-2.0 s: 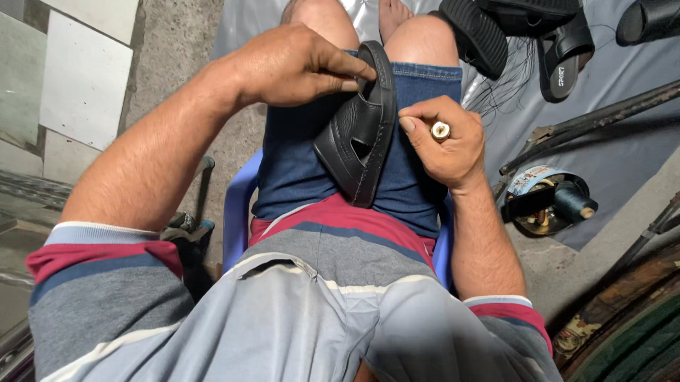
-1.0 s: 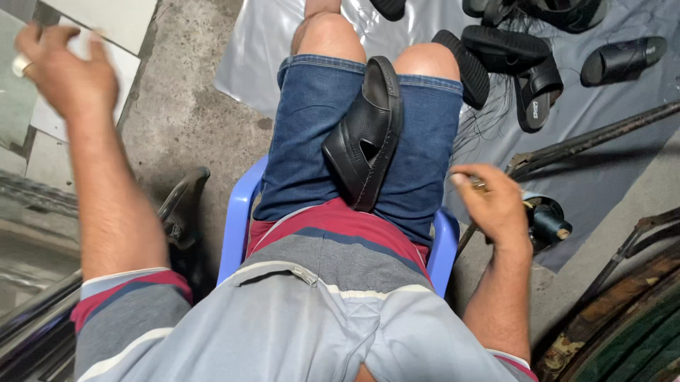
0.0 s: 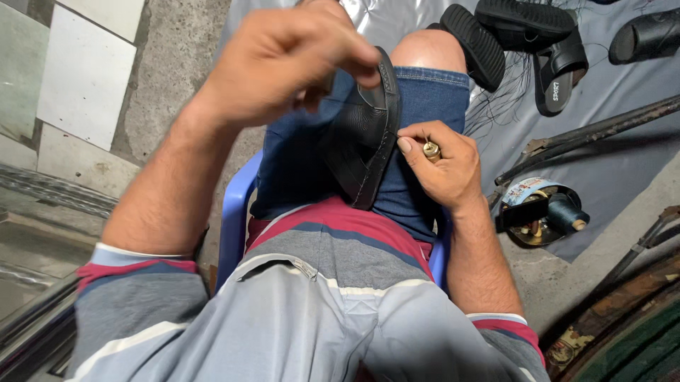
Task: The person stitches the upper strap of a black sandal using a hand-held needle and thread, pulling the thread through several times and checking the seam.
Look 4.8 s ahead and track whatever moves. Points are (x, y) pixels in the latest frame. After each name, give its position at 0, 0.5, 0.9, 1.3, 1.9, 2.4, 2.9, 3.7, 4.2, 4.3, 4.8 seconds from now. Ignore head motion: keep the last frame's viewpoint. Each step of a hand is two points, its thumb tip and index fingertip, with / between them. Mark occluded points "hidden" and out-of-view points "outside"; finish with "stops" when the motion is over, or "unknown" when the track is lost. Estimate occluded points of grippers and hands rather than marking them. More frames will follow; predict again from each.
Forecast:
black sandal: (365, 133) (362, 138) (361, 135) (369, 127) (375, 127) (376, 128) (377, 128) (375, 127) (372, 129) (374, 128) (409, 191)
brass-handled stitching awl: (431, 150) (431, 154) (452, 194) (437, 151) (429, 139) (429, 141) (433, 143) (439, 145) hidden hidden hidden
left hand: (346, 61)/(359, 84) (346, 102)/(375, 100) (138, 17)/(153, 15) (364, 150)/(372, 85) (377, 156)/(379, 92) (380, 155)/(382, 89) (386, 153)/(385, 89) (385, 153)/(384, 90) (375, 151)/(385, 91) (370, 154)/(372, 103) (389, 206)/(398, 209)
right hand: (404, 142)/(402, 138) (403, 142)/(402, 139) (428, 201)/(422, 176) (425, 150)/(405, 129) (428, 137)/(399, 119) (432, 142)/(400, 120) (416, 141)/(400, 118) (418, 132)/(398, 122) (399, 138)/(396, 128) (401, 147)/(399, 138) (432, 221)/(439, 213)

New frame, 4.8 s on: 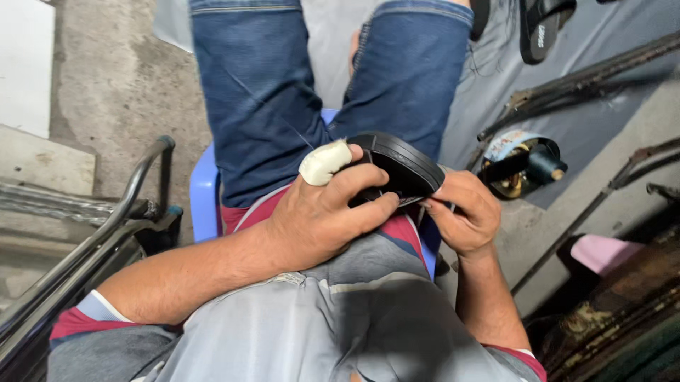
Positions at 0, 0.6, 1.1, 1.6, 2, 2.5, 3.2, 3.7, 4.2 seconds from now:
black sandal: (398, 168) (429, 150) (374, 109) (369, 108) (367, 118) (376, 114) (382, 94) (383, 97) (373, 120)
black thread: (297, 134) (315, 116) hidden hidden hidden hidden hidden hidden hidden
left hand: (382, 194)/(392, 198) (417, 168)/(426, 168) (374, 113)/(369, 101) (345, 100)/(357, 84) (339, 108)/(330, 96) (386, 94)/(400, 89) (372, 105)/(375, 90) (373, 90)/(385, 76) (345, 107)/(396, 85)
right hand: (426, 200)/(434, 191) (435, 180)/(446, 172) (404, 120)/(415, 106) (398, 125)/(409, 103) (401, 126)/(405, 107) (405, 127)/(410, 105) (401, 116)/(410, 94) (400, 113)/(406, 90) (507, 134)/(498, 91)

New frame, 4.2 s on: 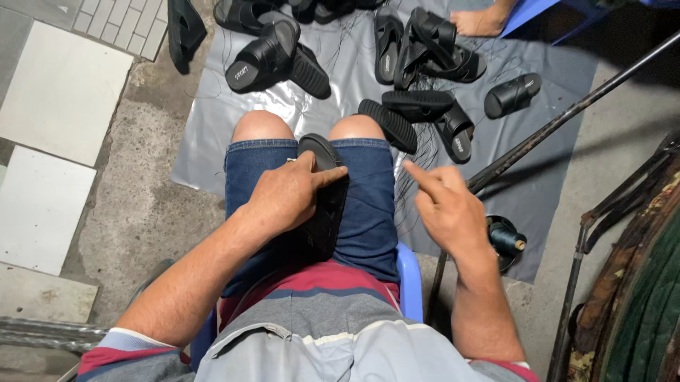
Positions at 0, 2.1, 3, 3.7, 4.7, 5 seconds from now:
black sandal: (327, 196) (316, 198) (314, 198) (312, 194) (297, 105) (227, 163)
brass-handled stitching awl: hidden (500, 180) (376, 190) (379, 148) (373, 140) (331, 207)
black thread: hidden (398, 187) (340, 186) hidden hidden hidden
left hand: (308, 191)/(339, 175) (307, 212)/(315, 175) (308, 194)/(305, 157) (279, 161)/(289, 160) (204, 195)/(175, 151) (137, 163)/(194, 97)
right hand: (418, 194)/(402, 168) (502, 166)/(487, 165) (351, 188)/(347, 183) (351, 147)/(354, 131) (338, 124)/(346, 114) (291, 191)/(305, 181)

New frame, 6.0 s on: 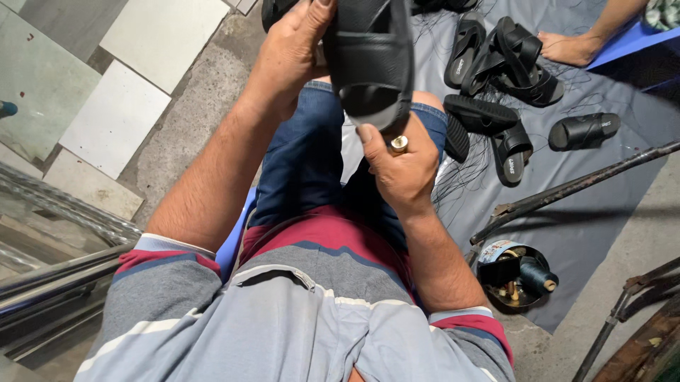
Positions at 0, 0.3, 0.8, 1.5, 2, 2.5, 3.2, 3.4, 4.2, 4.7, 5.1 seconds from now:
black sandal: (369, 58) (402, 44) (396, 61) (344, 165) (336, 157) (334, 171) (356, 162) (357, 156) (353, 132) (361, 125) (361, 125)
brass-handled stitching awl: (398, 143) (422, 129) (451, 122) (387, 142) (359, 151) (393, 168) (427, 166) (455, 172) (509, 179) (454, 158) (408, 141)
black thread: hidden hidden hidden hidden hidden hidden hidden (404, 151) (400, 142) (396, 135) hidden
left hand: outside/(352, 8) (346, 39)/outside (374, 108)/(362, 48) (282, 171)/(296, 173) (282, 133)/(290, 96) (330, 155)/(357, 133) (339, 149)/(371, 135) (347, 144)/(361, 124) (321, 132)/(333, 118) (365, 151)/(367, 121) (370, 148)/(372, 117)
right hand: (365, 128)/(373, 126) (389, 105)/(396, 109) (420, 97)/(473, 51) (355, 90)/(363, 89) (345, 151)/(336, 134) (370, 165)/(368, 159) (399, 164)/(399, 154) (431, 157)/(431, 150) (556, 128)/(555, 156) (419, 153)/(413, 128) (402, 142)/(383, 125)

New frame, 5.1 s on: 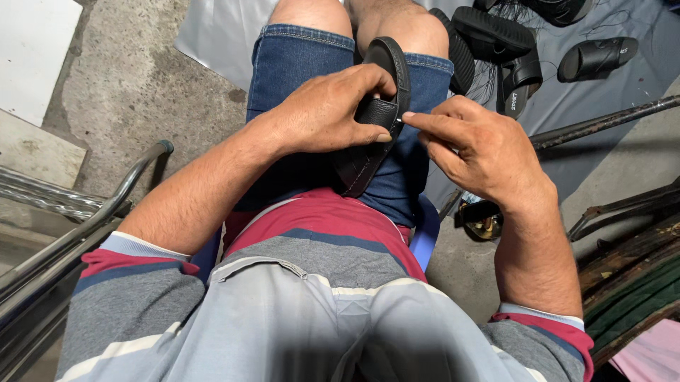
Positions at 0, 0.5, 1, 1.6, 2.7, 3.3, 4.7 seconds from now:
black sandal: (377, 117) (381, 118) (381, 112) (382, 112) (385, 108) (383, 113) (385, 137)
brass-handled stitching awl: (438, 138) hidden hidden hidden (418, 127) (415, 120) (459, 117)
left hand: (384, 139)/(388, 94) (376, 155)/(400, 90) (389, 137)/(399, 86) (390, 137)/(393, 91) (389, 122)/(384, 85) (394, 95)/(404, 88) (409, 102)/(411, 99)
right hand: (429, 137)/(406, 115) (432, 132)/(409, 109) (421, 124)/(406, 103) (411, 115)/(421, 110) (407, 114)/(414, 102) (402, 115)/(410, 98) (431, 107)/(426, 109)

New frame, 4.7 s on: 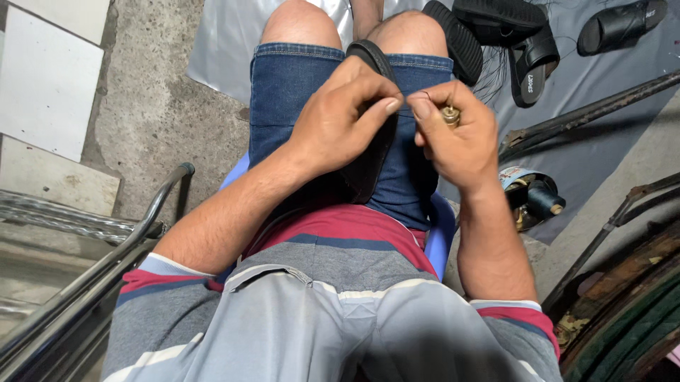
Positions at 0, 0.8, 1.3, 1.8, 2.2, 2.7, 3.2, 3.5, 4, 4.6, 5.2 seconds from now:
black sandal: (374, 143) (372, 126) (362, 127) (361, 125) (357, 121) (378, 108) (357, 127) (357, 127) (375, 116) (381, 111) (386, 109)
brass-handled stitching awl: (449, 115) (640, 110) (432, 116) (436, 123) (433, 122) (434, 150) (444, 171) (442, 168) (437, 163) (438, 148) hidden
black thread: (414, 95) (361, 74) (321, 58) (394, 110) hidden hidden hidden hidden hidden hidden hidden
left hand: (394, 105)/(396, 102) (356, 122)/(370, 94) (256, 31)/(284, 27) (360, 113)/(371, 76) (333, 84)/(374, 72) (375, 144)/(384, 58) (328, 131)/(333, 100) (156, 69)/(144, 82) (376, 163)/(383, 105) (382, 149)/(397, 94) (390, 144)/(403, 93)
right hand: (418, 108)/(415, 110) (555, 74)/(571, 57) (405, 108)/(402, 103) (403, 118)/(403, 112) (399, 112)/(399, 108) (407, 132)/(408, 128) (416, 164)/(416, 161) (474, 165)/(472, 134) (422, 156)/(401, 137) (428, 145)/(404, 124) (425, 143)/(410, 118)

